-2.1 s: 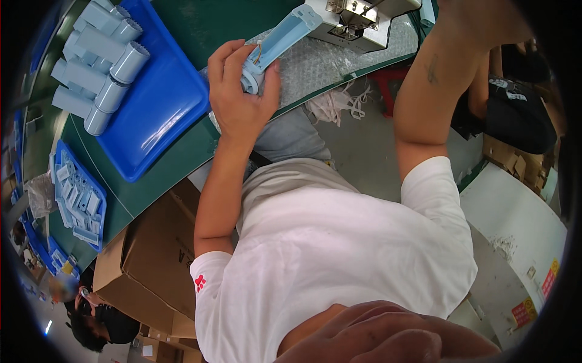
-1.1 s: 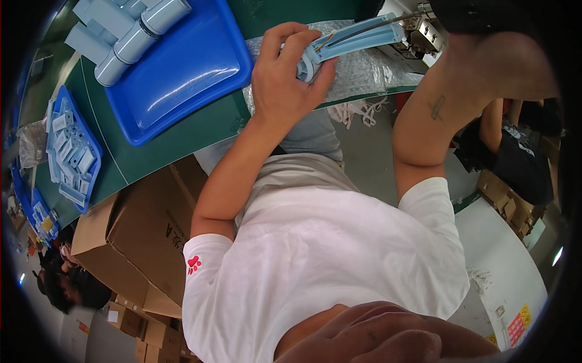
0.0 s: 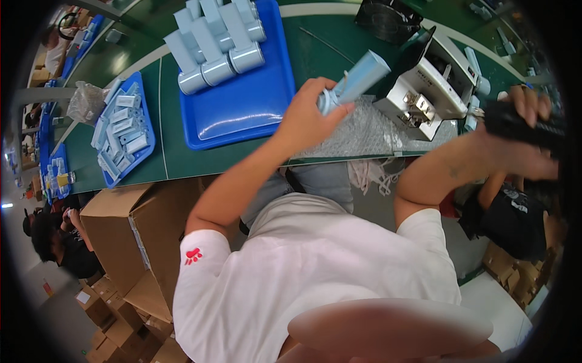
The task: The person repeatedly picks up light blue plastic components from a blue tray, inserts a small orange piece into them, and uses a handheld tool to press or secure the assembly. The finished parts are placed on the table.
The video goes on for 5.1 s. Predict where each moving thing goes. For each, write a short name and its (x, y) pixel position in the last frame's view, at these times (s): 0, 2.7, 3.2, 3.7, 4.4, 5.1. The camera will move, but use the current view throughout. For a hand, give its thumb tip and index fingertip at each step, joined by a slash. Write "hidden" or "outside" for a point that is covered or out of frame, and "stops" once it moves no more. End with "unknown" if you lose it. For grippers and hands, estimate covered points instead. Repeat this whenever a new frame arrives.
black electric screwdriver: (523, 125) hidden hidden (472, 122) (452, 100) hidden
light blue handheld fan assembly: hidden (374, 117) (359, 111) (361, 116) (370, 119) (354, 108)
left hand: (351, 105)/(338, 88) (370, 128)/(365, 111) (360, 127)/(353, 110) (361, 129)/(356, 113) (363, 130)/(357, 114) (356, 124)/(350, 108)

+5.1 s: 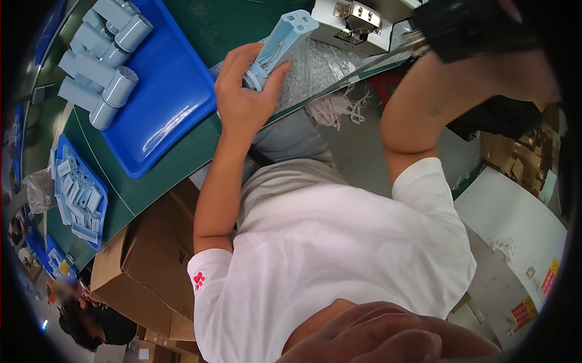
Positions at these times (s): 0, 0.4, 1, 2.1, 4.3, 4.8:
light blue handheld fan assembly: (276, 50) (279, 54) (291, 55) (298, 55) hidden hidden
light blue handheld fan assembly: hidden hidden hidden hidden (281, 50) (295, 54)

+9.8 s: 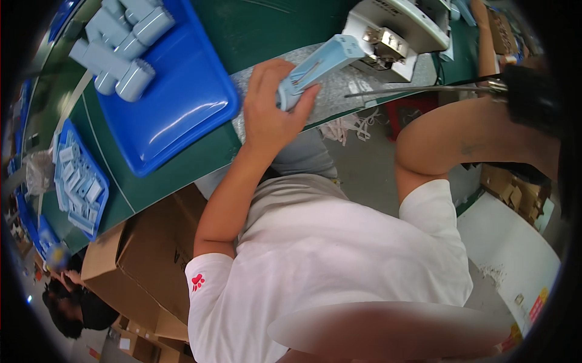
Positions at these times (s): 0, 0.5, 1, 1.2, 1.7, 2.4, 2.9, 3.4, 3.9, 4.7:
black electric screwdriver: hidden hidden (470, 32) (456, 25) (452, 25) (503, 34) hidden hidden hidden hidden
light blue handheld fan assembly: (314, 71) (313, 72) (325, 75) (328, 74) (329, 75) (312, 63) outside outside stops
light blue fan head with orange wire: hidden hidden hidden hidden hidden hidden hidden hidden (91, 7) (75, 180)
left hand: (312, 89)/(295, 71) (312, 89)/(295, 71) (319, 90)/(302, 73) (320, 90)/(304, 74) (320, 91)/(300, 75) (313, 84)/(291, 65) outside (82, 5)/outside (100, 2)/(80, 8) (71, 195)/(68, 174)

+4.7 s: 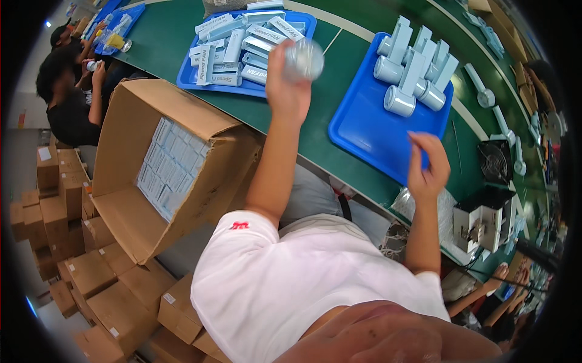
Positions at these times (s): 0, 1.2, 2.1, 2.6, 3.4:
light blue fan head with orange wire: (303, 60) (382, 71) (481, 149) (483, 123) (485, 112)
light blue fan handle housing: hidden (456, 60) (513, 112) (520, 130) (524, 140)
left hand: (271, 52)/(287, 42) (388, 53)/(388, 47) (492, 151)/(478, 146) (482, 157)/(481, 116) (486, 133)/(493, 107)
right hand: (416, 144)/(412, 134) (487, 84)/(477, 51) (535, 124)/(529, 100) (535, 144)/(544, 130) (512, 137)/(543, 149)

